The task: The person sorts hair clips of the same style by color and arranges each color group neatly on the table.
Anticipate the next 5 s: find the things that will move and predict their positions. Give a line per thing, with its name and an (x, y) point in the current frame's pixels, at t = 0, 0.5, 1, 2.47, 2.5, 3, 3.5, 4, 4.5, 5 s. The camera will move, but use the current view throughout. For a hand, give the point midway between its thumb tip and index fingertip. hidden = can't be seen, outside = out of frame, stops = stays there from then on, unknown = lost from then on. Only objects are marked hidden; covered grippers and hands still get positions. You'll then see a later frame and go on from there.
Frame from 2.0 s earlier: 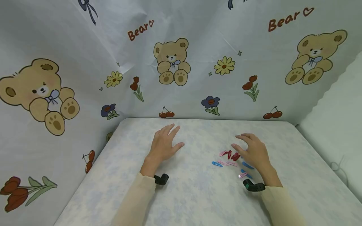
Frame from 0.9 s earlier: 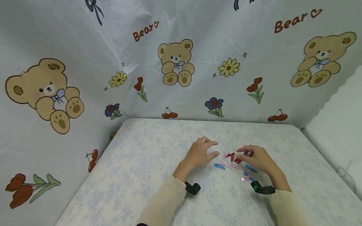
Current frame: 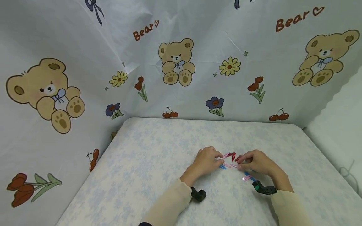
pink hair clip: (227, 165) (228, 165) (227, 165) (228, 166) (228, 166) (228, 166) (229, 165) (226, 157) (212, 144) (199, 134)
pink hair clip: (235, 166) (235, 167) (234, 166) (234, 165) (234, 165) (234, 161) (236, 154) (236, 149) (234, 148) (226, 150)
left hand: (227, 160) (228, 164) (228, 164) (228, 165) (228, 165) (228, 165) (229, 164) (227, 157) (211, 143) (198, 134)
right hand: (240, 166) (239, 168) (239, 167) (240, 167) (240, 167) (240, 164) (241, 158) (241, 152) (239, 152) (232, 154)

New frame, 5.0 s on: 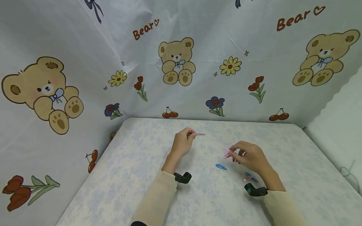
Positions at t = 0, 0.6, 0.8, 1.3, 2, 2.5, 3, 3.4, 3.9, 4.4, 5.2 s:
pink hair clip: (200, 134) (189, 131) (185, 130) (184, 134) (181, 137) (180, 142) (180, 146) stops
pink hair clip: (227, 150) (213, 148) (208, 148) (196, 148) (184, 147) (182, 151) stops
left hand: (198, 134) (187, 131) (184, 131) (182, 136) (179, 139) (179, 143) (178, 145) stops
right hand: (233, 154) (217, 151) (211, 151) (198, 149) (187, 149) stops

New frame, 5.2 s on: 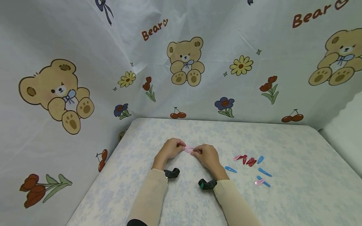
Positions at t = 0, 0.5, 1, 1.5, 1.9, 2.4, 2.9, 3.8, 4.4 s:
right hand: (195, 153) (195, 152) (196, 151) (204, 142) (212, 140) (228, 143) (239, 145) (247, 148) (244, 155)

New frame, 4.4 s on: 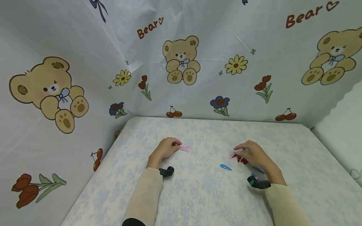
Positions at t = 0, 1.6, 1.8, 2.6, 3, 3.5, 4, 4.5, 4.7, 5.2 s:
pink hair clip: (232, 155) (231, 156) (232, 156) (230, 156) (230, 156) (230, 154) (229, 150) (228, 147) (227, 147) (225, 145)
right hand: (239, 153) (237, 157) (236, 157) (237, 157) (237, 157) (236, 155) (235, 151) (234, 149) (233, 148) (232, 146)

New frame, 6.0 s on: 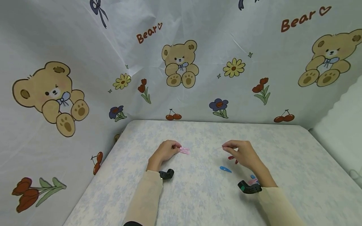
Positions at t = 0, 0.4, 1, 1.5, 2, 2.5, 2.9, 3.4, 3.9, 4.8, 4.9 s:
pink hair clip: (220, 148) (215, 150) (203, 148) (194, 149) (189, 150) (185, 151) (184, 154) stops
right hand: (226, 150) (221, 150) (210, 149) (200, 150) (195, 151) (190, 153) (189, 154) stops

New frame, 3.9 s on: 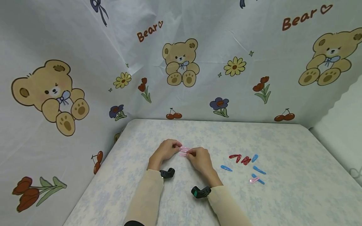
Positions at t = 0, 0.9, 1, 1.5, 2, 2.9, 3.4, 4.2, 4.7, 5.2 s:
right hand: (189, 155) (189, 155) (189, 155) (189, 155) (189, 156) (190, 156) (189, 154) (201, 148) (220, 147) (236, 147)

